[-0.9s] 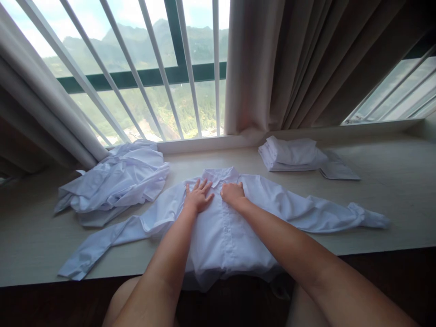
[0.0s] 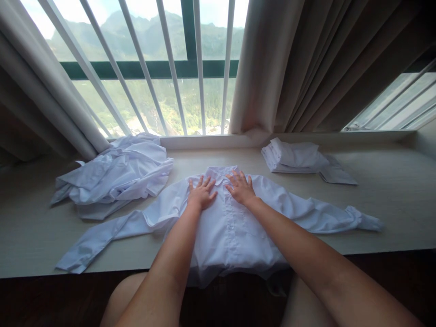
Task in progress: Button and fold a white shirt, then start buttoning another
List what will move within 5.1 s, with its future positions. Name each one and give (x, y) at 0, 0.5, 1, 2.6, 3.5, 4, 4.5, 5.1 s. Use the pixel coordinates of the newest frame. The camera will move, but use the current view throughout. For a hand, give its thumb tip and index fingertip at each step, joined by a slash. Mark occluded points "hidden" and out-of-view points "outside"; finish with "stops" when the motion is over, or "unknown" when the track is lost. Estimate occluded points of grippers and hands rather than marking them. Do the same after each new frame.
white long-sleeved button shirt: (228, 222) (229, 222) (222, 216) (218, 219) (230, 234) (206, 233) (214, 227) (240, 222)
left hand: (217, 192)/(216, 181) (217, 191)/(216, 179) (217, 188)/(215, 178) (215, 188)/(215, 177) (178, 206)/(178, 199) (161, 214)/(162, 209) (177, 209)/(176, 198) (198, 216)/(196, 198)
right hand: (226, 185)/(226, 177) (223, 191)/(227, 176) (339, 195)/(341, 190) outside (435, 125)/(407, 120) (183, 178)/(187, 182) (241, 209)/(246, 197) (289, 204)/(294, 195)

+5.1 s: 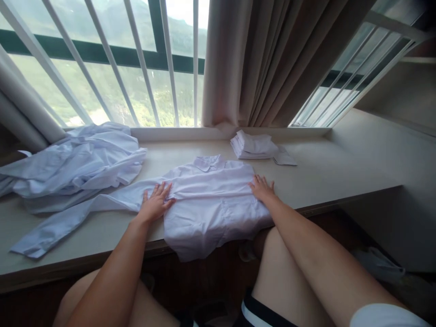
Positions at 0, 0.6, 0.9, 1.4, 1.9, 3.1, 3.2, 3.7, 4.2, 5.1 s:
white long-sleeved button shirt: (213, 202) (213, 202) (213, 201) hidden hidden (207, 201) (207, 201) (209, 201) (209, 201) (198, 200)
right hand: (250, 182)/(255, 175) (233, 185)/(236, 177) (232, 185)/(236, 178) (232, 185)/(236, 178) (235, 178)/(235, 173) (249, 172)/(248, 171) (254, 171)/(253, 169) (257, 179)/(257, 173) (245, 176)/(245, 170) (216, 165)/(221, 158)

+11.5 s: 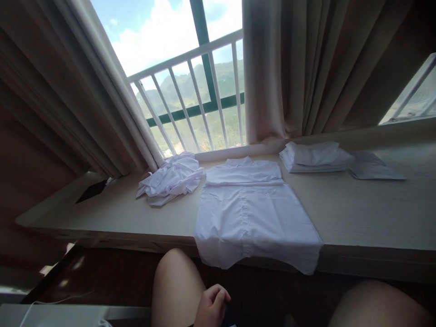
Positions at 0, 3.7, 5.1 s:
white long-sleeved button shirt: (245, 203) (245, 203) (252, 243)
left hand: (228, 285)/(229, 301) outside (186, 302)/(187, 305)

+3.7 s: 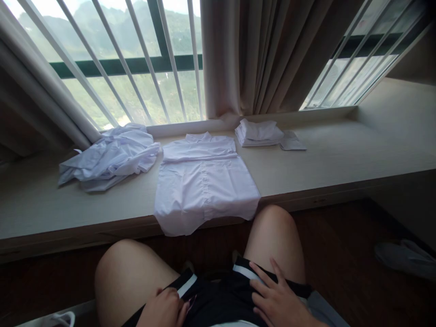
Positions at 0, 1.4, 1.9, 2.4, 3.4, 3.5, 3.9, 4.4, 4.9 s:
white long-sleeved button shirt: (204, 178) (211, 208) (208, 202) (205, 194) (209, 177) (207, 177) (208, 181) stops
left hand: (188, 299)/(183, 313) (147, 279)/(150, 281) unknown
right hand: (261, 309)/(252, 306) (295, 258)/(288, 253) unknown

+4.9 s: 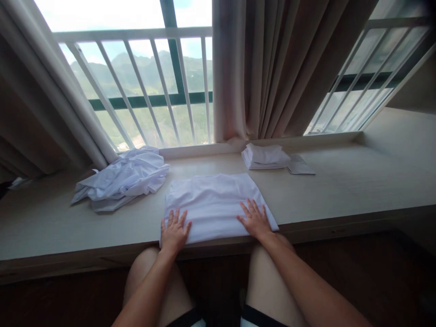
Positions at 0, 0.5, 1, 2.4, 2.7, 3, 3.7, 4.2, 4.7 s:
white long-sleeved button shirt: (215, 208) (215, 208) (215, 208) (234, 213) (237, 206) (243, 208) (259, 204) (256, 201) (214, 209)
left hand: (189, 223)/(186, 211) (195, 193)/(192, 186) (171, 201)/(166, 197) (200, 194)/(198, 192) (249, 185)/(236, 178) (252, 199)/(250, 196) (259, 201)/(258, 193) (256, 205)/(256, 196) (192, 223)/(183, 211)
right hand: (238, 218)/(241, 204) (225, 190)/(228, 182) (236, 191)/(239, 182) (231, 223)/(217, 217) (272, 209)/(255, 204) (279, 213)/(263, 208) (308, 209)/(296, 201) (278, 198)/(276, 188) (222, 214)/(226, 201)

